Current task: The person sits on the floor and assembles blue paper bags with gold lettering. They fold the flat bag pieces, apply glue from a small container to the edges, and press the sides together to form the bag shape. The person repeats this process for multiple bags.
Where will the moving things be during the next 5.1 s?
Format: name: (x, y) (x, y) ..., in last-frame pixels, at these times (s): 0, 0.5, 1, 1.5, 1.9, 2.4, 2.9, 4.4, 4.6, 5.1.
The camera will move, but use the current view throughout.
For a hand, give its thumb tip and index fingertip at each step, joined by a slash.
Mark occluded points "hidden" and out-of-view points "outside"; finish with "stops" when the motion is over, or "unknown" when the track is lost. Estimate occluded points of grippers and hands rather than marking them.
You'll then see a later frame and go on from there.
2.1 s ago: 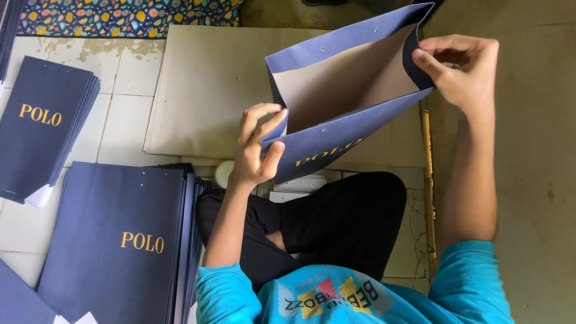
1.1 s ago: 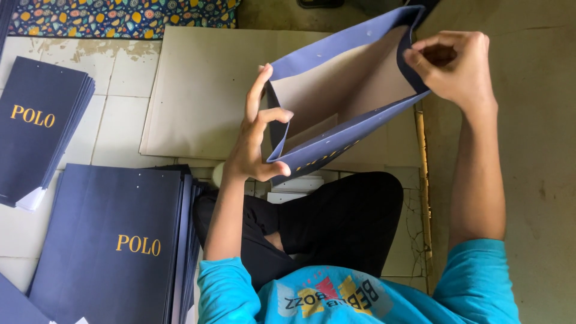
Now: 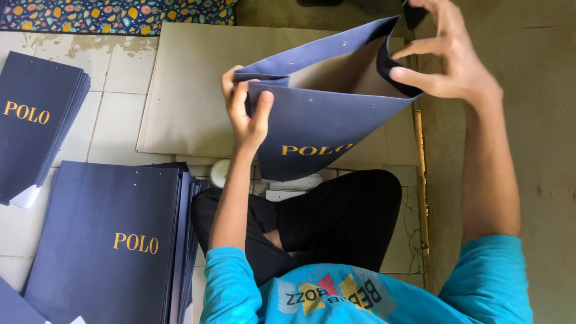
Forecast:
navy POLO paper bag: (324, 112) (310, 118) (314, 115) (321, 106) (321, 106) (321, 81) (306, 108) (303, 111) stops
left hand: (266, 95)/(261, 90) (245, 81)/(244, 88) (251, 84)/(217, 67) (288, 77)/(272, 76) (271, 74)/(262, 76) (277, 106)/(265, 112) (282, 115)/(261, 112) (286, 129)/(279, 108) (289, 123)/(285, 100) (280, 124)/(274, 114)
right hand: (398, 73)/(394, 59) (369, 103)/(367, 73) (367, 71)/(383, 63) (367, 67)/(377, 69) (386, 59)/(387, 66) (361, 97)/(365, 93) (330, 117)/(344, 104) (319, 115)/(324, 103) (317, 99)/(325, 88) (317, 99)/(324, 91)

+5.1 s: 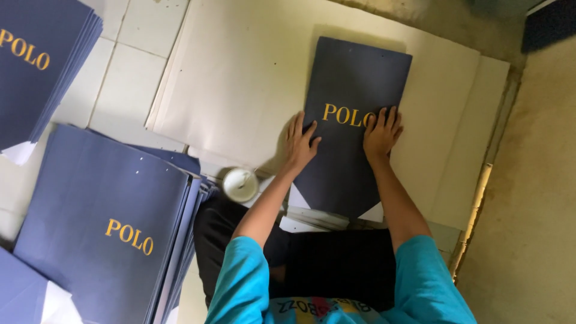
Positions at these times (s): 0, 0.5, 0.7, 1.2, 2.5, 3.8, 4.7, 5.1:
navy POLO paper bag: (349, 128) (350, 128) (351, 128) (353, 129) (360, 104) (341, 108) (339, 108) (336, 104)
left hand: (319, 136)/(316, 121) (318, 143)/(313, 124) (318, 145)/(317, 127) (317, 142)/(318, 126) (331, 126)/(333, 110) (347, 168)/(352, 150) (342, 168)/(348, 150) (339, 160)/(340, 144)
right hand: (372, 114)/(384, 106) (327, 158)/(320, 137) (326, 138)/(324, 118) (346, 72)/(338, 51) (330, 195)/(320, 183) (367, 89)/(364, 63) (356, 139)/(350, 124) (340, 191)/(336, 180)

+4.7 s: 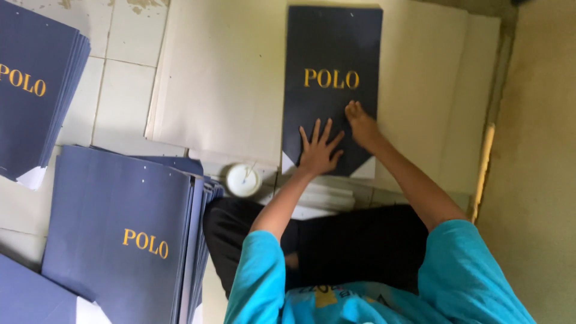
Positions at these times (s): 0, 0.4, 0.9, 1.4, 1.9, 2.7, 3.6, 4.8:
navy POLO paper bag: (331, 91) (328, 89) (329, 101) (344, 112) (242, 173) (72, 206) (110, 104) (110, 104)
left hand: (342, 150)/(345, 131) (338, 144)/(337, 127) (311, 165)/(288, 145) (311, 182)/(310, 161) (147, 295)/(134, 284) (6, 298)/outside (167, 139)/(158, 143) (264, 188)/(246, 156)
right hand: (353, 120)/(345, 106) (344, 175)/(338, 165) (348, 185)/(341, 174) (369, 156)/(381, 149) (288, 185)/(290, 168) (150, 196)/(151, 170) (194, 159)/(192, 150) (310, 181)/(314, 151)

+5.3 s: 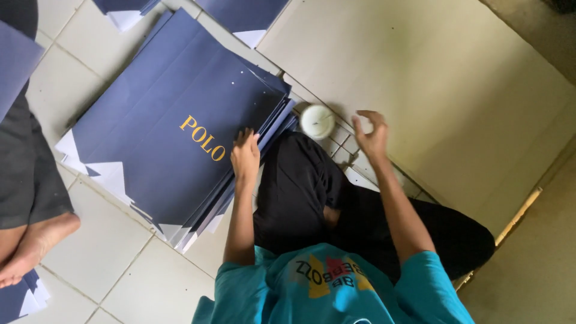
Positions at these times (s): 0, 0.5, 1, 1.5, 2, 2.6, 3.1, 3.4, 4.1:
navy POLO flat bag sheet: (176, 126) (301, 68) (442, 86) (428, 82) (489, 78) (419, 90) (419, 87) (450, 84) (429, 108)
left hand: (258, 135)/(253, 128) (347, 131)/(352, 120) (387, 151)/(383, 135) (373, 114)/(363, 111) (461, 96)/(474, 64) (394, 121)/(405, 110) (351, 65)/(337, 49) (363, 51)/(357, 45) (404, 113)/(422, 90)
right hand: (350, 119)/(356, 112) (374, 94)/(392, 86) (462, 153)/(482, 156) (477, 156)/(490, 161) outside (447, 155)/(465, 141) (474, 141)/(496, 146) (511, 145)/(533, 143) (512, 150)/(521, 150)

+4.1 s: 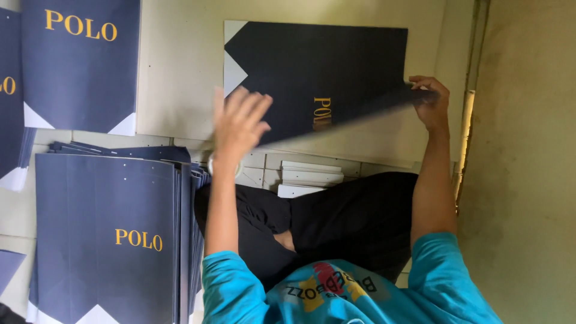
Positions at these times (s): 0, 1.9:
navy POLO flat bag sheet: (320, 86) (324, 40)
left hand: (272, 125)/(269, 100) (334, 106)/(328, 99)

